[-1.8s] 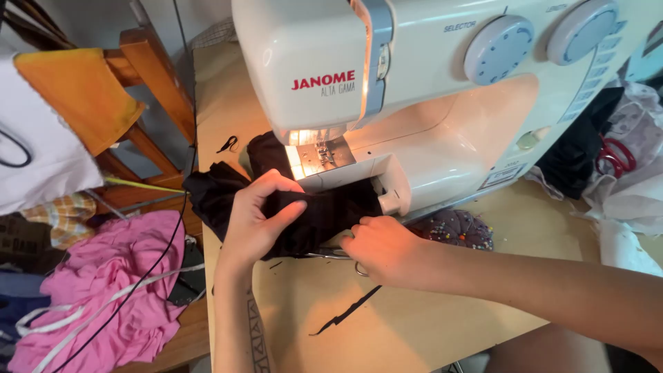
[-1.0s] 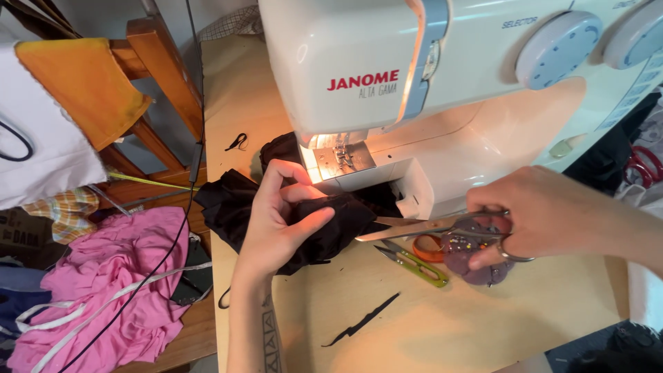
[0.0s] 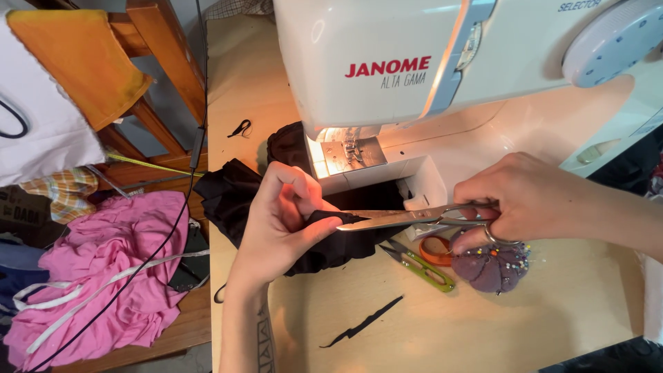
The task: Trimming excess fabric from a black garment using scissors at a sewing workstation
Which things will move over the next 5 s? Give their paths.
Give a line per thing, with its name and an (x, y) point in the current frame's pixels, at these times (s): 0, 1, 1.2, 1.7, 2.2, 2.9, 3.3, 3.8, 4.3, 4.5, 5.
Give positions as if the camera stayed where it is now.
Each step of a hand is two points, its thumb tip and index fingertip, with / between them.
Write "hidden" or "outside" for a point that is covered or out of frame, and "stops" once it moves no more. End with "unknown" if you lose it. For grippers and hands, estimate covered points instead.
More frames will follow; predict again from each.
large silver scissors: (423, 216) (443, 219) (440, 211) (437, 199) (427, 205) (411, 241) (409, 247) (400, 244) (405, 249) (402, 247) (408, 247)
black garment: (306, 216) (307, 215) (308, 215) (311, 216) (310, 216) (304, 225) stops
left hand: (336, 221)/(304, 200) (329, 202)/(331, 192) (333, 208)/(320, 199) (332, 205)/(334, 199) (290, 179)/(311, 187) (335, 220)/(301, 217) (332, 221)/(300, 218) (354, 228)/(314, 223) (348, 229)/(309, 221) (357, 231)/(317, 221) (353, 233)/(313, 215)
right hand: (456, 251)/(491, 218) (470, 259)/(493, 252) (467, 239)/(503, 219) (489, 181)/(504, 192) (456, 245)/(490, 231) (425, 285)/(453, 282) (425, 291)/(459, 278) (412, 290)/(436, 274) (417, 289)/(454, 277) (413, 295)/(443, 277) (418, 289)/(456, 277)

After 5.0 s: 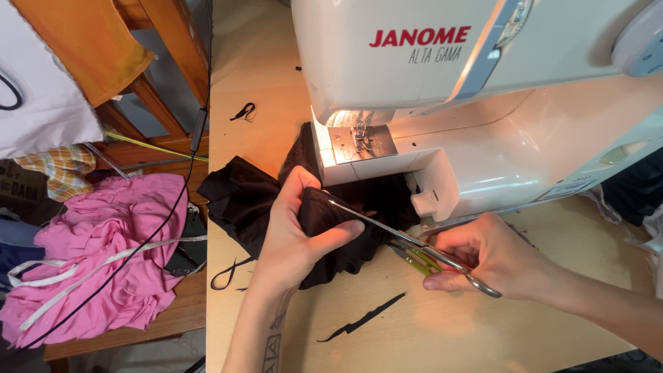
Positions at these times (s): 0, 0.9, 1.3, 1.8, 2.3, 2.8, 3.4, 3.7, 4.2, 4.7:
large silver scissors: (414, 243) (413, 240) (428, 240) (424, 239) (399, 227) (395, 217) (419, 227) (411, 229) (413, 231) (408, 232)
black garment: (309, 218) (307, 217) (309, 219) (329, 239) (331, 230) (315, 216) (309, 217) stops
left hand: (360, 226)/(319, 205) (354, 223)/(313, 203) (347, 221)/(319, 207) (340, 218)/(350, 226) (356, 287)/(348, 278) (345, 217)/(320, 207) (331, 213)/(291, 199) (340, 222)/(303, 206) (347, 225)/(332, 199) (351, 227)/(336, 199)
right hand: (423, 287)/(464, 277) (423, 283)/(456, 273) (439, 288)/(464, 281) (429, 292)/(424, 272) (401, 271)/(389, 260) (393, 260)/(394, 252) (439, 277)/(474, 261) (431, 279)/(468, 255) (431, 281)/(461, 269) (424, 277)/(455, 273)

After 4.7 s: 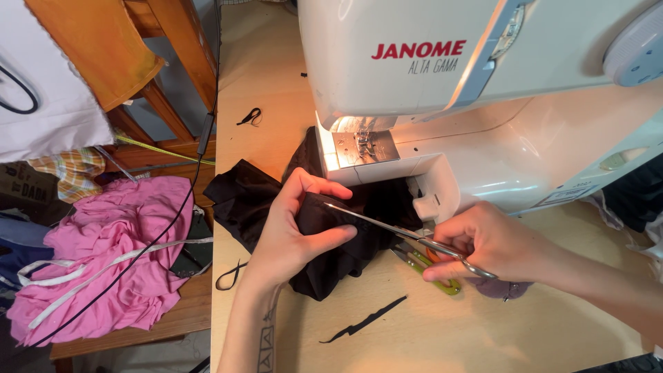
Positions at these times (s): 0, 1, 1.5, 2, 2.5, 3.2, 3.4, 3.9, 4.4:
large silver scissors: (408, 235) (436, 228) (406, 221) (390, 225) (393, 237) (383, 241) (379, 239) (382, 240) (384, 242)
left hand: (353, 229)/(338, 201) (316, 190)/(298, 193) (311, 189)/(296, 197) (284, 176)/(287, 186) (332, 208)/(290, 190) (342, 214)/(301, 200) stops
right hand: (424, 279)/(454, 275) (448, 274)/(472, 274) (414, 262)/(433, 258) (399, 270)/(423, 266) (400, 268)/(421, 263) (393, 291)/(413, 277) (391, 283)/(411, 273) (390, 285)/(413, 277) (396, 286)/(416, 277)

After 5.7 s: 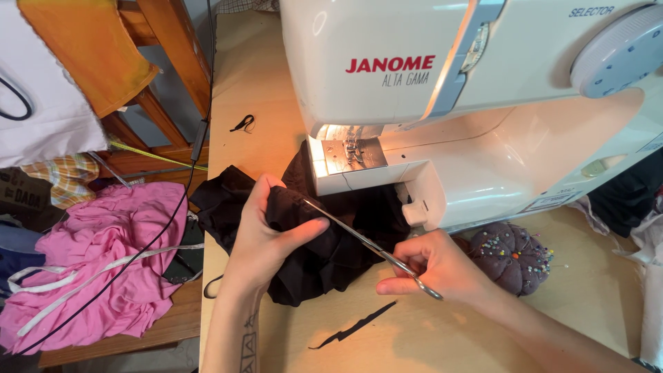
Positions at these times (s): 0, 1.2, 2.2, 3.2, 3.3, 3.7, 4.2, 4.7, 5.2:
large silver scissors: (372, 247) (371, 246) (369, 245) (372, 244) (373, 245) (370, 245) (372, 246) (387, 224) (387, 223)
left hand: (331, 224)/(293, 207) (329, 223)/(292, 211) (332, 227)/(298, 210) (327, 219)/(299, 183) (325, 219)/(297, 183) (330, 224)/(302, 189) (324, 219)/(296, 186) (305, 201)/(294, 192) (299, 195)/(293, 191)
right hand: (381, 289)/(403, 282) (374, 292)/(406, 286) (376, 287)/(413, 280) (374, 288)/(406, 283) (376, 288)/(412, 281) (371, 290)/(399, 286) (376, 289)/(411, 284) (386, 268)/(425, 268) (385, 265)/(426, 266)

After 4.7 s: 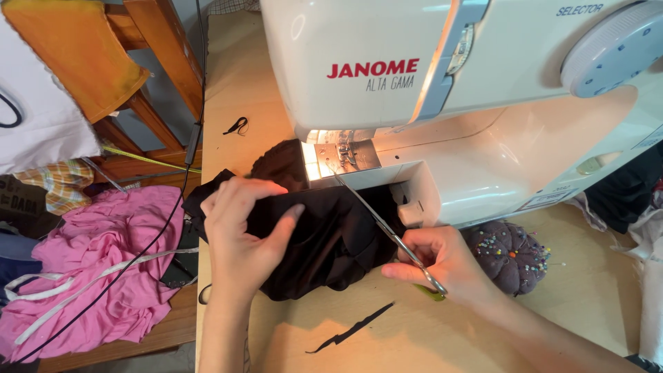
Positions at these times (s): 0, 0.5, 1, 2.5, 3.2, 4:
large silver scissors: (382, 226) (382, 225) (380, 236) (368, 250) stops
black garment: (305, 234) (306, 234) (307, 236) (304, 250) stops
left hand: (298, 206)/(286, 197) (292, 200)/(285, 196) (297, 213)/(271, 207) (314, 229)/(287, 193) (317, 225)/(284, 194) (313, 223)/(280, 192)
right hand: (382, 271)/(421, 271) (381, 267)/(422, 268) (377, 278)/(414, 278) (370, 291)/(404, 286) (370, 293)/(398, 287) (377, 294)/(407, 286)

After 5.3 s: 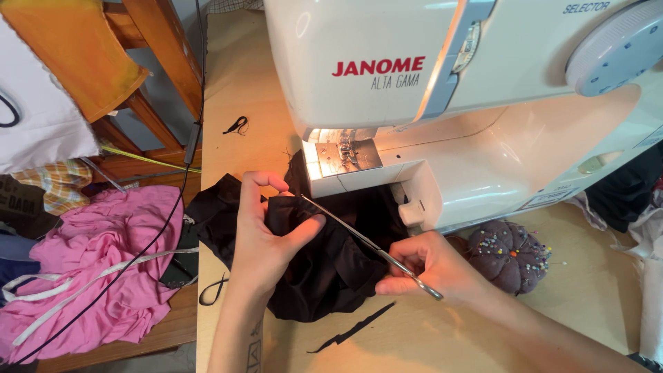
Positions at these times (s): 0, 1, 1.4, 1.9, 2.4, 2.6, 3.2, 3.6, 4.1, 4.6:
left hand: (318, 220)/(283, 193) (283, 212)/(257, 207) (320, 223)/(269, 201) (322, 224)/(285, 205) (320, 221)/(281, 204) (319, 219)/(278, 205) (323, 218)/(286, 206) (316, 216)/(274, 207) stops
right hand: (375, 290)/(405, 283) (378, 289)/(408, 284) (374, 291)/(408, 286) (378, 292)/(403, 285) (376, 290)/(410, 282) (375, 291)/(409, 284) (372, 290)/(408, 282) (378, 293)/(409, 286) (375, 290)/(411, 284) (380, 292)/(419, 282)

